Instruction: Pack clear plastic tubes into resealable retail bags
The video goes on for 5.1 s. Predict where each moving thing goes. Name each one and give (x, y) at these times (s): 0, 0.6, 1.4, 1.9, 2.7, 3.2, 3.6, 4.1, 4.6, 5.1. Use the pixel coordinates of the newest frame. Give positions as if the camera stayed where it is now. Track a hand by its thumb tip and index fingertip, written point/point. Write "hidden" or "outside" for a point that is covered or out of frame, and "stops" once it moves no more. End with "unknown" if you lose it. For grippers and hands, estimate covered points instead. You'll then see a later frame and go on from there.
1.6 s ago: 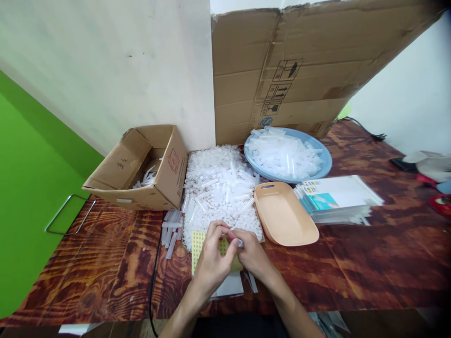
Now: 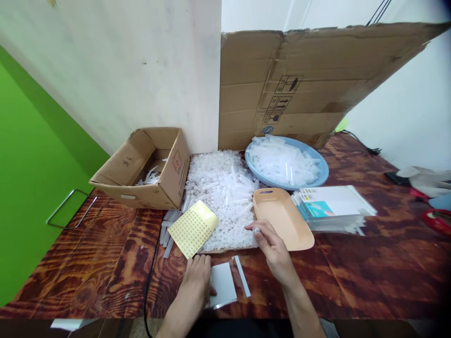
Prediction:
clear plastic tube: hidden hidden hidden (246, 209) (237, 207) (235, 228) (197, 247) (185, 248) (190, 244) (197, 236)
left hand: (209, 293)/(211, 269) (221, 274)/(222, 274) (221, 275)/(224, 264) (230, 196)/(227, 198) (231, 212)/(237, 206) (231, 231)/(240, 226) (207, 242)/(210, 238) (194, 242)/(198, 241) (200, 238)/(204, 236) (203, 235)/(205, 230)
right hand: (256, 231)/(247, 228) (247, 236)/(248, 236) (241, 232)/(234, 234) (239, 222)/(234, 223) (242, 207)/(241, 205) (236, 227)/(244, 234) (235, 229)/(230, 229) (227, 205)/(226, 205) (227, 208)/(224, 207) (221, 214)/(218, 210)

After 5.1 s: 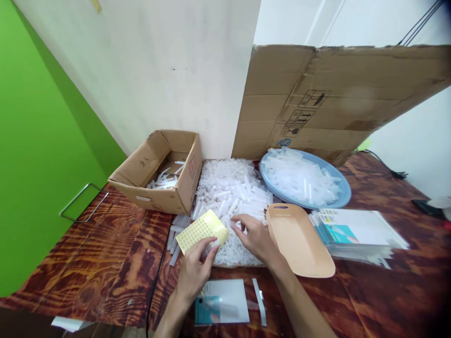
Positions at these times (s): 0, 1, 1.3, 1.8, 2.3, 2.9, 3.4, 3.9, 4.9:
clear retail bag with teal card: (224, 301) (224, 301) (224, 301) (224, 301) (225, 313) (227, 296) (227, 274) (244, 282) (252, 271)
clear plastic tube: (209, 248) (229, 257) (231, 262) (238, 263) (275, 278) (256, 271) hidden hidden hidden
left hand: (215, 247)/(218, 242) (228, 261)/(227, 268) (227, 264)/(227, 272) (233, 281)/(240, 265) (221, 323)/(214, 309) (227, 295)/(227, 284) (224, 269)/(224, 256) (249, 272)/(255, 252) (161, 154)/(158, 158)
right hand: (235, 226)/(231, 222) (234, 254)/(239, 270) (236, 258)/(238, 271) (245, 268)/(239, 260) (270, 278)/(266, 277) (256, 268)/(258, 258) (276, 248)/(253, 240) (253, 242)/(247, 240) (267, 242)/(256, 235)

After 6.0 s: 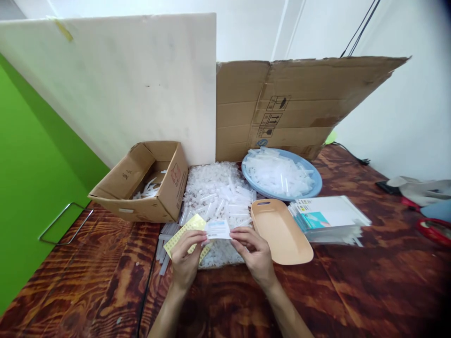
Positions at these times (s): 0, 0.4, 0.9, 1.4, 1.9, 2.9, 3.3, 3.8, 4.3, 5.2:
clear retail bag with teal card: (218, 231) (222, 251) (222, 253) (225, 258) (226, 263) (227, 263) (231, 259) (232, 259) (232, 262) (226, 261)
left hand: (205, 241)/(207, 241) (204, 273)/(210, 273) (207, 272)/(208, 277) (212, 281)/(215, 288) (218, 289)/(218, 296) (223, 288)/(222, 298) (223, 287)/(217, 284) (229, 280)/(228, 282) (225, 279)/(229, 287) (224, 285)/(223, 291)
right hand: (235, 239)/(230, 236) (231, 257)/(230, 251) (239, 262)/(235, 259) (241, 276)/(242, 285) (243, 279)/(244, 290) (246, 267)/(246, 285) (242, 270)/(247, 286) (244, 272)/(248, 285) (246, 274)/(249, 287) (240, 270)/(238, 262)

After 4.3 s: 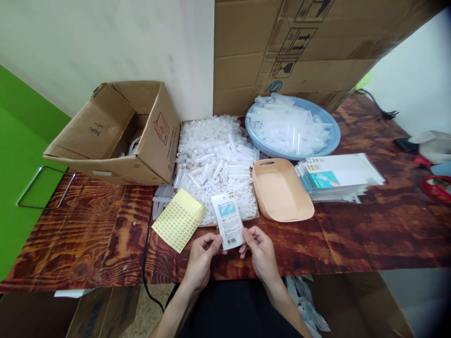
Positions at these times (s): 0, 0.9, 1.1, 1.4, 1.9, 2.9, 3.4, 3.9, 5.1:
yellow sticker sheet: (179, 220) (179, 220) (179, 220) (179, 220) (175, 220) (225, 249) stops
clear retail bag with teal card: (229, 221) (224, 221) (225, 224) (301, 275) hidden hidden hidden hidden hidden
left hand: (222, 236)/(226, 242) (221, 242)/(220, 246) (219, 242)/(219, 246) (253, 261)/(263, 261) (211, 228)/(215, 219) (227, 272)/(236, 253) (213, 216)/(215, 206) (214, 213)/(218, 212) unknown
right hand: (244, 231)/(245, 240) (238, 229)/(236, 221) (256, 219)/(247, 219) (297, 261)/(290, 240) (330, 225)/(323, 216) (229, 197)/(226, 198) (220, 201)/(216, 200) unknown

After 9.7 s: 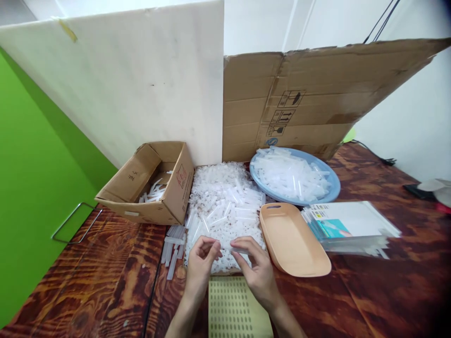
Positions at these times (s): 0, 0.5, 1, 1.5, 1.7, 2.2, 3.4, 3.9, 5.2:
clear retail bag with teal card: hidden hidden hidden (359, 223) (353, 222) (229, 246) (220, 296) (217, 292) (199, 312)
clear plastic tube: (240, 251) (239, 258) (238, 262) (344, 250) (342, 251) (255, 284) (232, 268) (210, 295) hidden
left hand: (221, 242)/(219, 246) (224, 254)/(228, 262) (231, 264)/(232, 268) (230, 262)/(230, 242) (226, 262)/(229, 245) (223, 244)/(231, 245) (211, 272)/(212, 286) (207, 267)/(208, 285) (215, 225)/(218, 226)
right hand: (235, 252)/(230, 248) (239, 253)/(238, 255) (240, 258)/(240, 262) (326, 243)/(318, 238) (333, 243)/(330, 231) (252, 281)/(241, 261) (246, 251)/(242, 249) (238, 278)/(222, 276) (248, 231)/(244, 214)

